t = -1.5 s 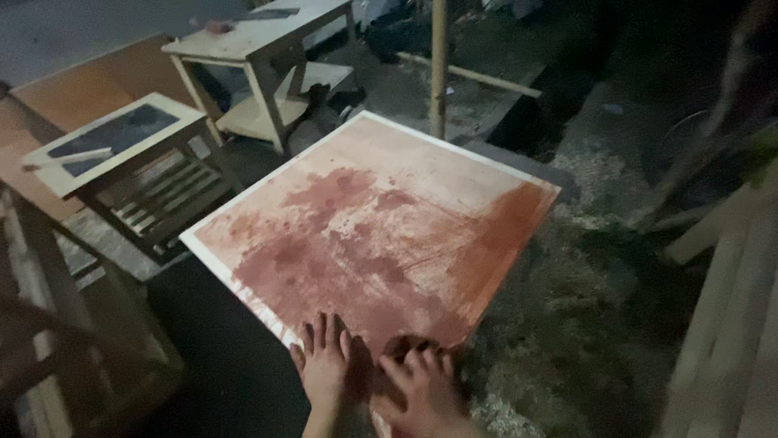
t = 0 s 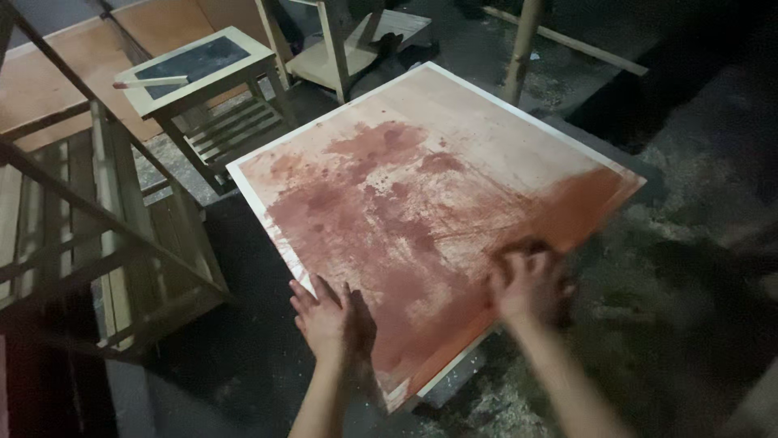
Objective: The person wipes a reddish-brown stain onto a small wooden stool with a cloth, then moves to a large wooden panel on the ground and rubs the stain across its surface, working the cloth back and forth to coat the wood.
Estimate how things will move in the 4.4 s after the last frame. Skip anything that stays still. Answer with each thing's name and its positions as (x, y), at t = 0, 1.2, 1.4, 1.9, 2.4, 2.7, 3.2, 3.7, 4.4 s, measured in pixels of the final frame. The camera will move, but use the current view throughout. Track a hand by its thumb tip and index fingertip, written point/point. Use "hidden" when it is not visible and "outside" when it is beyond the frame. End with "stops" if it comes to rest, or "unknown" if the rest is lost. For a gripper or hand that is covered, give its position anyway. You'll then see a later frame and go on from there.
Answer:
brown staining cloth: (525, 262) (442, 295) (449, 296) (439, 309) (438, 291) (429, 311) (432, 274) (417, 343) (430, 336)
left hand: (345, 286)/(310, 274) (350, 274)/(320, 261) (348, 269)/(318, 257) (349, 271)/(322, 258) (349, 273)/(319, 259) (346, 273)/(318, 257) (347, 279)/(319, 266) (342, 278)/(317, 267) (346, 287)/(323, 276)
right hand: (489, 273)/(510, 259) (405, 312)/(426, 285) (405, 300)/(430, 277) (384, 328)/(424, 294) (387, 295)/(418, 278) (384, 319)/(412, 305) (379, 272)/(397, 250) (378, 366)/(392, 339) (390, 356)/(403, 331)

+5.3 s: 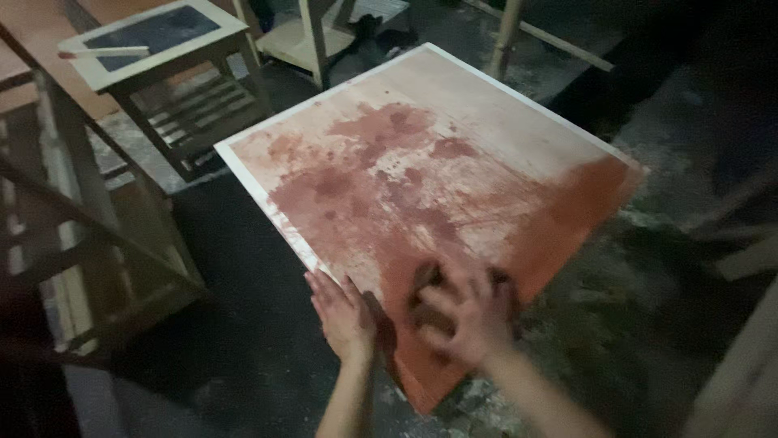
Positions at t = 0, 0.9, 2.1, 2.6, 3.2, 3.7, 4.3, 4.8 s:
brown staining cloth: (450, 298) (444, 341) (507, 265) (521, 232) (336, 274) (530, 184) (363, 262) (504, 198)
large square wooden panel: (425, 197) (425, 197) (421, 199) (422, 193) (389, 185) (384, 188) stops
left hand: (345, 278)/(314, 271) (340, 275)/(312, 267) (349, 276)/(314, 270) (311, 265)/(292, 263) (246, 243)/(223, 231) (240, 252)/(222, 241) (249, 251)/(229, 241) (256, 249)/(238, 242)
right hand: (427, 332)/(430, 287) (418, 375)/(429, 341) (478, 286)/(502, 269) (493, 246)/(524, 235) (294, 313)/(291, 274) (502, 198)/(520, 171) (329, 289)/(335, 258) (482, 203)/(500, 188)

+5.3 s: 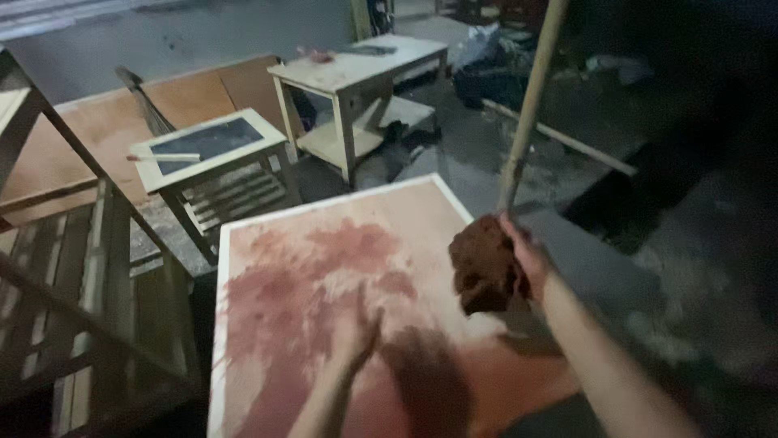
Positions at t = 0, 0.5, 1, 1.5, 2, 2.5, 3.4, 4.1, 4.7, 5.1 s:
brown staining cloth: (486, 265) (465, 281) (453, 277) (455, 281) (461, 254) (431, 203) (434, 291) (435, 292) (411, 287) (487, 314)
left hand: (385, 313)/(360, 281) (454, 283)/(442, 272) (438, 257)/(418, 256) (413, 250)/(427, 279) (422, 232)/(439, 235) (390, 208)/(387, 200) (380, 283)/(371, 274) (422, 313)/(403, 287) (359, 314)/(346, 301) (403, 302)/(384, 286)
right hand: (505, 220)/(504, 229) (478, 279)/(460, 240) (466, 235)/(449, 244) (479, 210)/(447, 222) (493, 176)/(459, 193) (482, 187)/(477, 193) (480, 256)/(476, 243) (464, 277)/(473, 267) (382, 312)/(372, 288) (459, 335)/(456, 305)

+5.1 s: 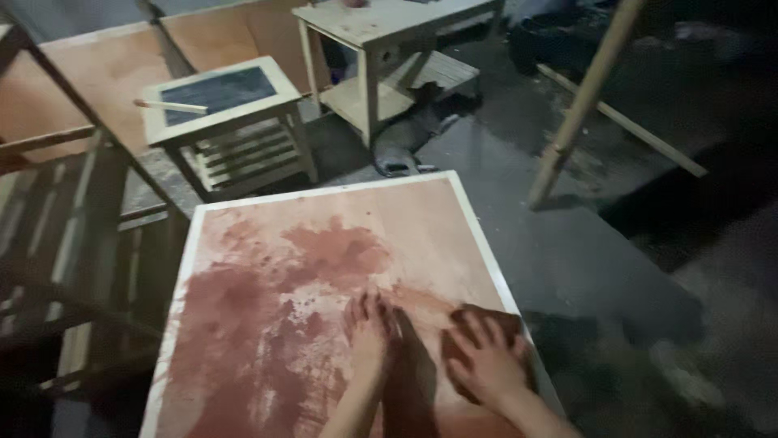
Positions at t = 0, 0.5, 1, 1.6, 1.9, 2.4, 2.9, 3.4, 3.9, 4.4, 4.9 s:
brown staining cloth: (484, 347) (507, 340) (464, 233) (524, 372) (543, 416) (507, 339) (526, 351) (553, 428) (530, 345) (549, 400) (515, 331)
left hand: (391, 314)/(373, 293) (435, 312)/(413, 285) (433, 315)/(408, 285) (427, 315)/(416, 289) (442, 333)/(425, 300) (437, 334)/(421, 300) (437, 332)/(422, 298) (435, 336)/(421, 304) (431, 343)/(417, 311) stops
right hand: (447, 365)/(450, 327) (487, 336)/(503, 304) (446, 220)/(462, 209) (513, 372)/(535, 344) (524, 425)/(547, 383) (501, 362)/(504, 314) (509, 358)/(520, 326) (535, 434)/(547, 400) (511, 347)/(532, 326) (528, 395)/(546, 375) (499, 332)/(516, 308)

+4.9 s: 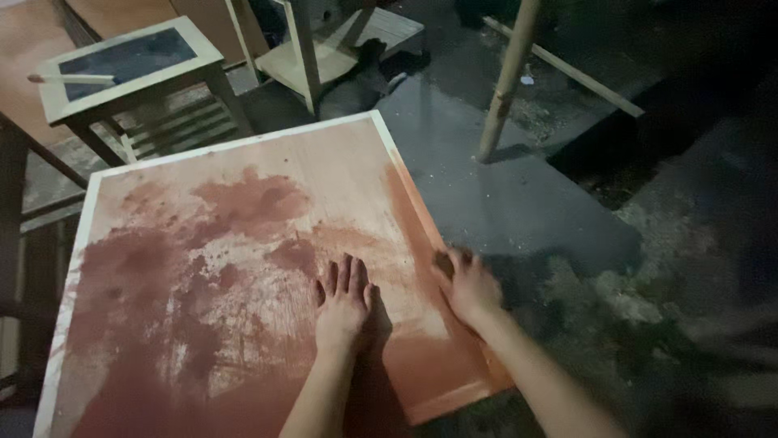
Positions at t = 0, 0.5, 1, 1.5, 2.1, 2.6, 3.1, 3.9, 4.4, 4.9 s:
brown staining cloth: (453, 268) (472, 291) (437, 225) (501, 355) (508, 369) (506, 371) (484, 359) (470, 341) (391, 354) (465, 334)
left hand: (369, 289)/(353, 259) (373, 293)/(355, 263) (376, 293)/(357, 263) (376, 286)/(359, 257) (376, 286)/(360, 257) (378, 285)/(360, 256) (374, 284)/(359, 255) (359, 316)/(350, 286) (360, 314)/(351, 284) (366, 316)/(357, 285)
right hand: (437, 270)/(454, 247) (452, 292)/(474, 274) (419, 226)/(432, 209) (480, 373)/(491, 348) (479, 388)/(479, 362) (480, 396)/(478, 371) (466, 389)/(469, 361) (453, 385)/(453, 361) (380, 403)/(380, 390) (451, 373)/(454, 352)

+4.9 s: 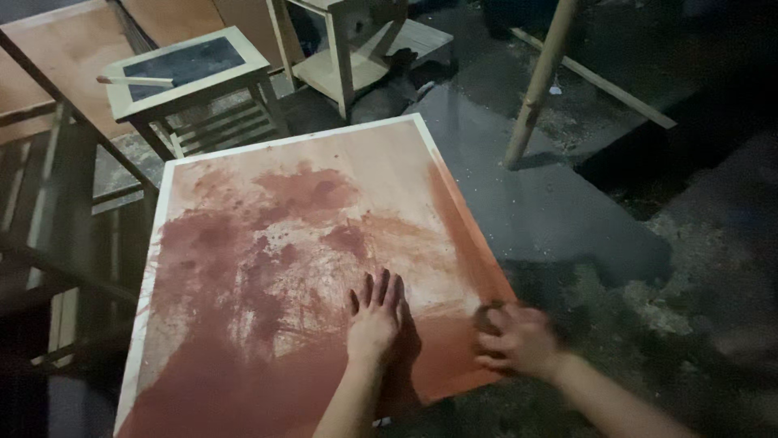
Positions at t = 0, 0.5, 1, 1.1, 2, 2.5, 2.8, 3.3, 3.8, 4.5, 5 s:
brown staining cloth: (496, 326) (508, 327) (429, 358) (429, 360) (525, 313) (489, 229) (503, 274) (520, 312) (472, 217) (524, 319) (486, 250)
right hand: (481, 362)/(484, 343) (494, 368)/(490, 345) (410, 414)/(412, 395) (415, 413)/(414, 395) (510, 324)/(517, 297) (470, 229)/(488, 214) (495, 292)/(504, 262) (508, 320)/(519, 294) (461, 218)/(476, 204) (513, 333)/(524, 304) (480, 257)/(490, 240)

